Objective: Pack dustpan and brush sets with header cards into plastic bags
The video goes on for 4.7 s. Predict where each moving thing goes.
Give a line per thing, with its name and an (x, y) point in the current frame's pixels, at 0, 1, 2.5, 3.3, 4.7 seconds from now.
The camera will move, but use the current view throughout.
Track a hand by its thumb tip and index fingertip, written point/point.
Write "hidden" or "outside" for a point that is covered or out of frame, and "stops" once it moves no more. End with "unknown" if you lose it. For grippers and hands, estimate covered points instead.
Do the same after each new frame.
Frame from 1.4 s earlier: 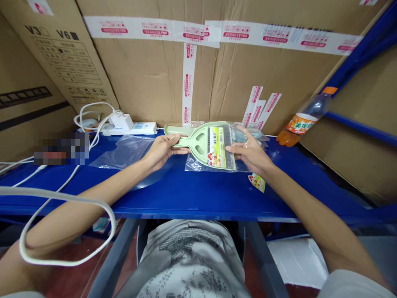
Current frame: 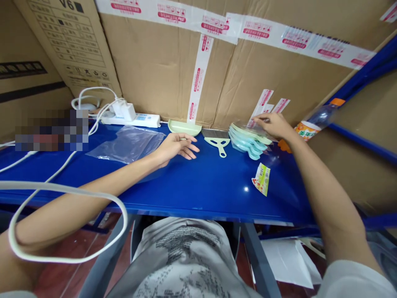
green dustpan: (184, 128) (186, 138) (201, 157) (199, 159) (202, 160)
green brush with gray bristles: (216, 139) (220, 142) (232, 129) (217, 156) (212, 159)
left hand: (192, 143)/(196, 142) (184, 146)/(171, 150) (167, 139)/(157, 143) (186, 158)/(190, 146) (187, 159)/(192, 148)
right hand: (254, 120)/(251, 123) (229, 156)/(219, 154) (268, 125)/(265, 124) (237, 146)/(239, 148) (228, 150)/(231, 153)

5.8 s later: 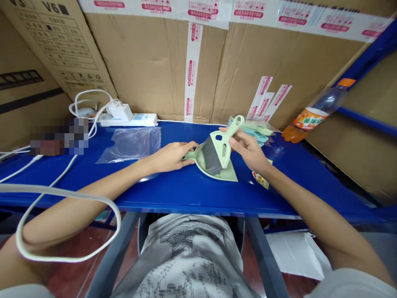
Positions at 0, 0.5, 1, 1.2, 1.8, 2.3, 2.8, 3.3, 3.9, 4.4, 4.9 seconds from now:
green dustpan: (212, 162) (212, 162) (213, 161) (214, 162) (214, 163) (213, 162) (217, 142) (223, 145) (222, 146) (220, 148) (205, 159)
green brush with gray bristles: (217, 150) (218, 149) (225, 147) (214, 159) (214, 162) (212, 158) (215, 141) (221, 145) (220, 145) (218, 148) (203, 158)
yellow-green header card: (261, 177) (261, 177) (261, 177) (261, 177) (261, 177) (261, 177) (261, 177) (261, 177) (261, 177) (261, 177) (243, 170)
left hand: (195, 162)/(200, 150) (198, 162)/(200, 148) (195, 167)/(200, 141) (188, 166)/(197, 136) (194, 156)/(197, 148) (195, 153)/(194, 150) (193, 137)/(192, 133) (201, 143)/(198, 139) (202, 150)/(192, 141) (201, 148)/(196, 144) (190, 149)/(189, 147)
right hand: (226, 139)/(217, 134) (211, 180)/(222, 120) (218, 172)/(219, 121) (219, 175)/(207, 143) (221, 179)/(208, 153) (214, 162)/(210, 139) (223, 140)/(223, 129) (219, 142)/(231, 127) (217, 142)/(233, 125) (224, 134)/(229, 128) unknown

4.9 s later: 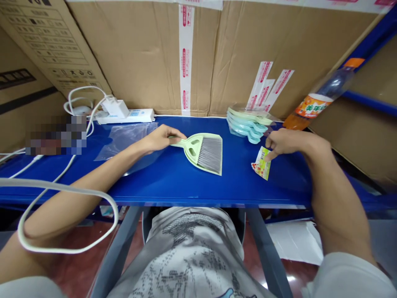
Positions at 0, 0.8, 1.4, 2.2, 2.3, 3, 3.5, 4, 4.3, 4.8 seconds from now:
green brush with gray bristles: (202, 151) (197, 151) (197, 142) (196, 146) stops
yellow-green header card: (239, 161) (210, 152) (204, 150) (198, 162) (199, 162) (197, 156) (196, 156) (196, 174) stops
left hand: (188, 143)/(187, 141) (187, 146)/(193, 140) (190, 138)/(193, 132) (190, 159)/(196, 150) (189, 161)/(195, 152) (189, 155)/(186, 151) (191, 158)/(191, 152) (191, 160)/(194, 156) (192, 158)/(194, 156) (184, 172)/(184, 168)

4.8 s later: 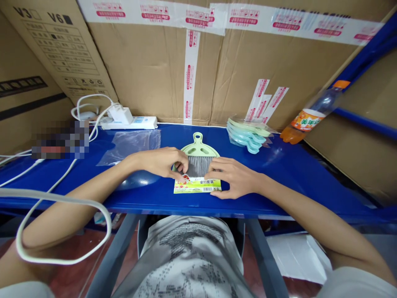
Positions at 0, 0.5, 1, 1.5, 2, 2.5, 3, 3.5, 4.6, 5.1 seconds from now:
yellow-green header card: (197, 185) (198, 185) (196, 184) (196, 183) (198, 182) (198, 180) (199, 174) (200, 171) (199, 172) (200, 168)
left hand: (185, 180)/(184, 176) (183, 174)/(183, 177) (182, 173)/(182, 176) (181, 171)/(182, 175) (192, 192)/(198, 172) (189, 180)/(198, 170) (186, 180)/(198, 164) (188, 174)/(198, 161) (187, 177)/(200, 163) (186, 174)/(200, 163)
right hand: (210, 191)/(206, 181) (211, 190)/(207, 181) (211, 189)/(207, 180) (210, 189)/(205, 180) (211, 190)/(205, 178) (211, 188)/(206, 176) (211, 182)/(207, 169) (218, 165)/(212, 164) (218, 168)/(212, 170) (219, 163)/(211, 165)

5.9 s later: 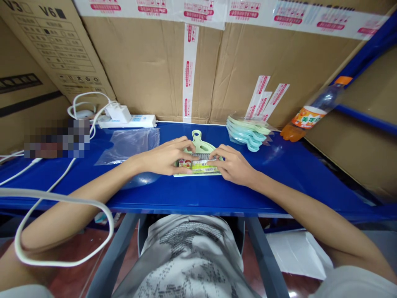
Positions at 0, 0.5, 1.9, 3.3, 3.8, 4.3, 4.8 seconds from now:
green dustpan: (199, 158) (199, 158) (211, 138) (220, 139) (218, 145) (209, 156) (220, 137)
green brush with gray bristles: (200, 152) (198, 154) (209, 138) (217, 139) (215, 145) (205, 157) (218, 136)
yellow-green header card: (199, 166) (201, 166) (226, 137) (235, 139) (231, 144) (221, 154) (235, 138)
clear plastic bag: (129, 146) (129, 146) (129, 146) (145, 143) (178, 143) (179, 147) (196, 128)
left hand: (192, 169)/(199, 160) (185, 150)/(187, 147) (180, 137)/(182, 134) (169, 146)/(164, 146) (180, 141)/(183, 138) (199, 152)/(199, 139) (184, 130)/(181, 116)
right hand: (217, 161)/(208, 165) (223, 155)/(220, 158) (233, 125)/(223, 133) (232, 127)/(232, 130) (226, 133)/(229, 136) (214, 144)/(216, 147) (234, 126)/(234, 129)

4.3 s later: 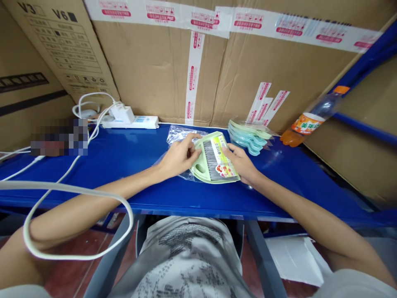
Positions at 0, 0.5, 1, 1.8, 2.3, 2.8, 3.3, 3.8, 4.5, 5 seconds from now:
green dustpan: (212, 158) (223, 140) (223, 141) (217, 144) (217, 140) (214, 137) (211, 136) (213, 141) (213, 143) (211, 139)
green brush with gray bristles: (208, 159) (221, 139) (221, 140) (214, 143) (214, 139) (211, 137) (209, 136) (211, 140) (211, 142) (209, 138)
yellow-green header card: (223, 157) (236, 142) (237, 143) (230, 145) (231, 140) (227, 139) (224, 137) (227, 144) (227, 146) (223, 142)
clear plastic bag: (184, 149) (200, 131) (202, 136) (208, 145) (211, 143) (218, 139) (220, 137) (221, 142) (220, 144) (218, 141)
left hand: (201, 154)/(202, 141) (187, 132)/(184, 118) (191, 132)/(190, 127) (188, 136)/(195, 137) (186, 132)/(192, 132) (184, 126)/(189, 128) (181, 125)/(187, 128) (182, 128)/(187, 129) (183, 128)/(189, 130) (180, 125)/(184, 127)
right hand: (216, 147)/(218, 150) (237, 130)/(236, 133) (238, 132)/(236, 134) (236, 130)/(229, 139) (243, 126)/(231, 134) (242, 131)/(237, 134) (241, 134)/(239, 132) (234, 135)/(238, 141) (229, 140)/(234, 144) (228, 142)/(230, 147)

